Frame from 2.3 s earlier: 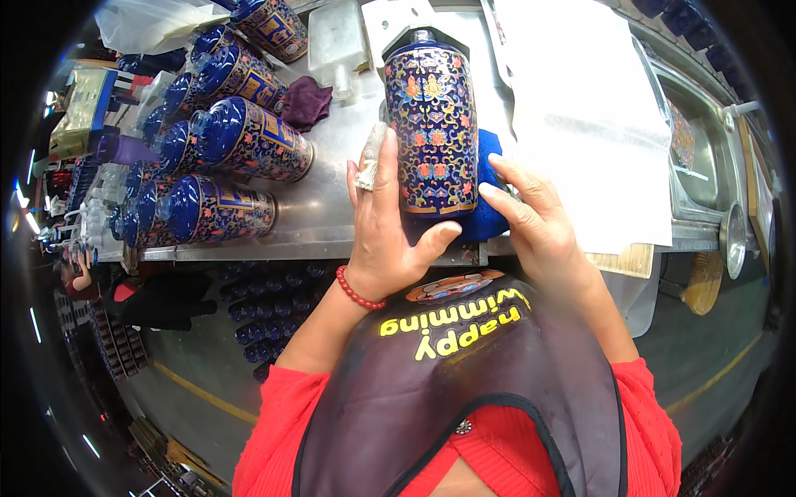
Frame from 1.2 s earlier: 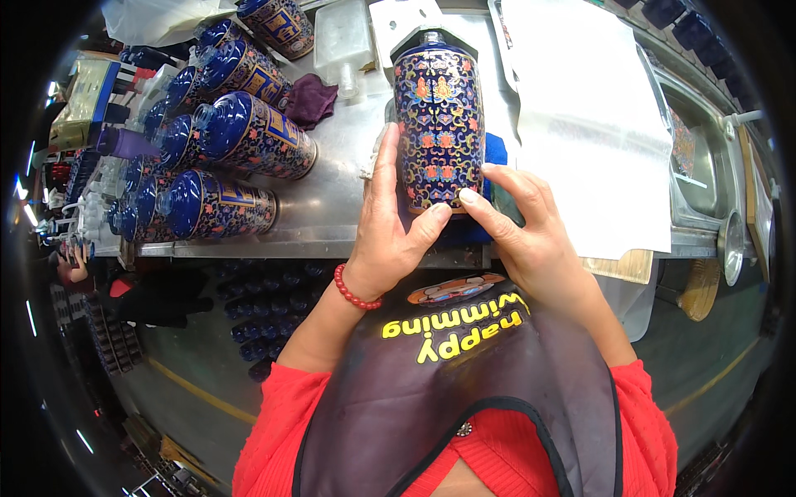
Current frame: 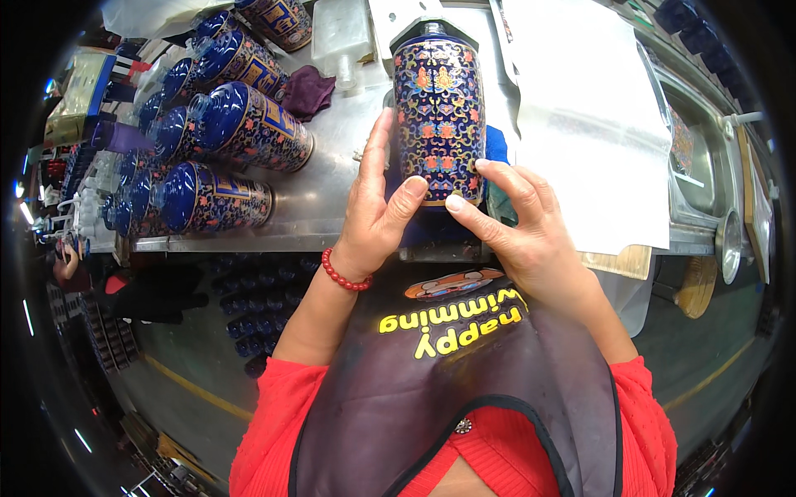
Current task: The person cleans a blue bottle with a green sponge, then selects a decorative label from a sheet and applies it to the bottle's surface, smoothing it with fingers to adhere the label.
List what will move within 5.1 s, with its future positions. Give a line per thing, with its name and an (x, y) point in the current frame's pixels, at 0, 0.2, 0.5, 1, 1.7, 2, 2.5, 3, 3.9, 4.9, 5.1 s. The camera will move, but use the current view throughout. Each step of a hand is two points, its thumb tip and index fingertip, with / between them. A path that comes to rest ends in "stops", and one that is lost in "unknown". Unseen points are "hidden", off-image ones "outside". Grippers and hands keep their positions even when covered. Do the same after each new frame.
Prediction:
blue bottle with floral decal: (439, 118) (438, 119) (440, 117) (437, 117) (439, 117) (439, 104) (437, 97) (440, 102) stops
green scraper sponge: (500, 203) (499, 203) (501, 201) (467, 246) (500, 190) (500, 190) (500, 194) (506, 200) (506, 203) hidden hidden
left hand: (424, 179)/(386, 114) (425, 182)/(389, 117) (439, 190)/(389, 117) (453, 217)/(402, 121) (448, 213)/(396, 128) (465, 244)/(465, 195) (496, 235)/(458, 137) (489, 192)/(437, 97) (497, 154)/(445, 63) (460, 134)/(403, 55) (463, 136)/(405, 52)
right hand: (486, 238)/(454, 202) (484, 238)/(452, 203) (494, 229)/(465, 193) (497, 244)/(483, 231) (494, 195)/(498, 176) (494, 197)/(500, 176) (496, 201)/(503, 181) (497, 205)/(503, 184) (499, 209)/(503, 187) (465, 110)/(442, 55) unknown

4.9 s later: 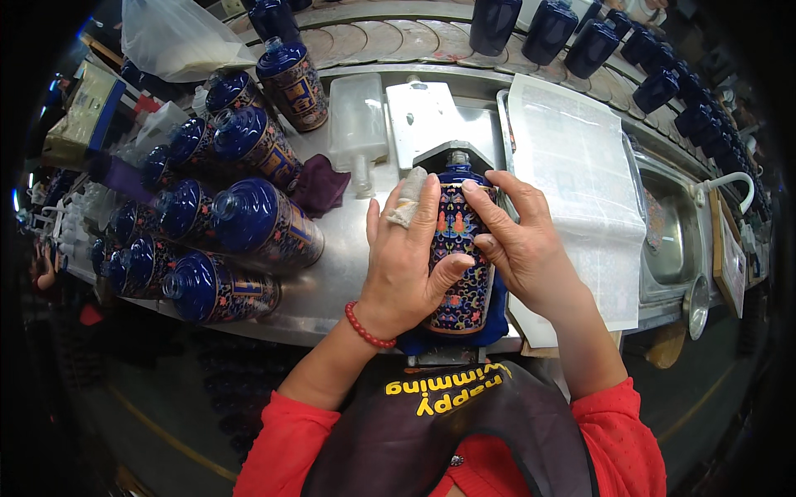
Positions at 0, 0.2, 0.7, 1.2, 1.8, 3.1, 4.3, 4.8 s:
left hand: (476, 270)/(428, 179) (479, 272)/(431, 177) (478, 287)/(434, 181) (469, 295)/(429, 186) (488, 304)/(465, 204) (438, 202)/(437, 174) (441, 197)/(437, 171) (443, 198)/(438, 171)

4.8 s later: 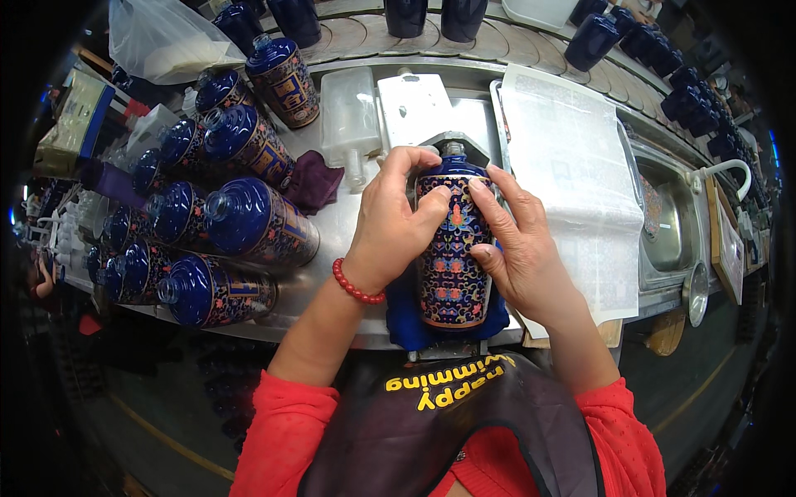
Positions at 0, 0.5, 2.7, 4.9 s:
left hand: (439, 190)/(432, 163) (476, 290)/(466, 206) unknown

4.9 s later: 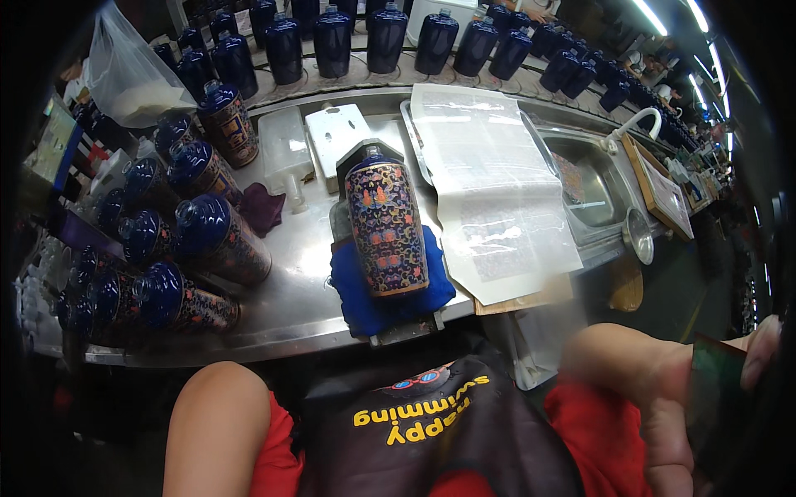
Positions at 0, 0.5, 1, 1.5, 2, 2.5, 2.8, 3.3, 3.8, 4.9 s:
blue bottle with floral decal: (384, 224) (384, 224) (384, 224) (385, 223) (385, 207) (386, 215) (385, 214) (389, 212) (389, 216) (384, 217)
green scraper sponge: hidden (409, 248) (437, 290) (406, 221) (438, 203) (410, 171) (421, 191) (421, 196) (421, 193) hidden

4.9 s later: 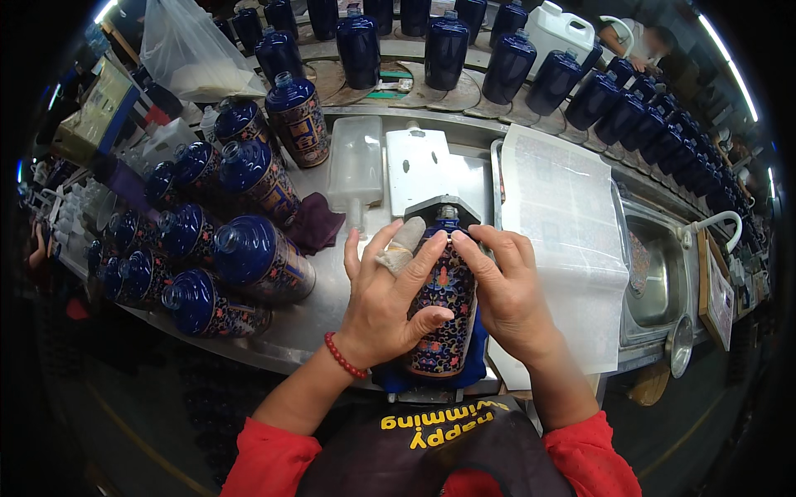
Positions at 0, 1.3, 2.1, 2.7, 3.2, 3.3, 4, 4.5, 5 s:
green scraper sponge: hidden hidden (467, 345) (461, 412) (455, 398) (458, 387) (502, 364) (502, 357) (502, 356)
right hand: (479, 277)/(456, 239) (481, 281)/(454, 242) (482, 333)/(477, 321) (473, 396)/(464, 391) (472, 396)/(464, 393) (473, 385)/(468, 380) (492, 375)/(502, 364) (505, 351)/(507, 343) (503, 352)/(507, 329)

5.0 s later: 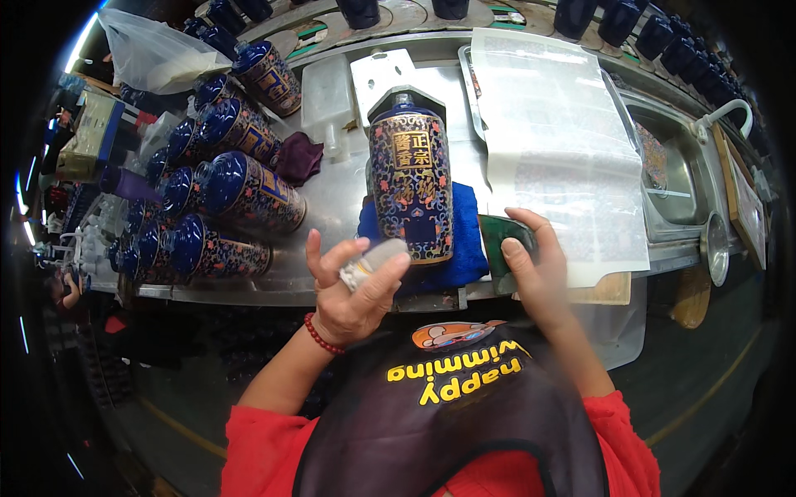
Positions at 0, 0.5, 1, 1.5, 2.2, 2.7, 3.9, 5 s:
left hand: (397, 276)/(408, 254) (417, 257)/(371, 195) (421, 263)/(377, 194) (411, 277)/(384, 224) (418, 290)/(425, 263) (420, 292)/(428, 266) (414, 276)/(424, 256) (414, 288)/(414, 249)
right hand: (502, 242)/(501, 215) (429, 260)/(455, 180) (436, 267)/(456, 179) (453, 266)/(451, 196) unknown

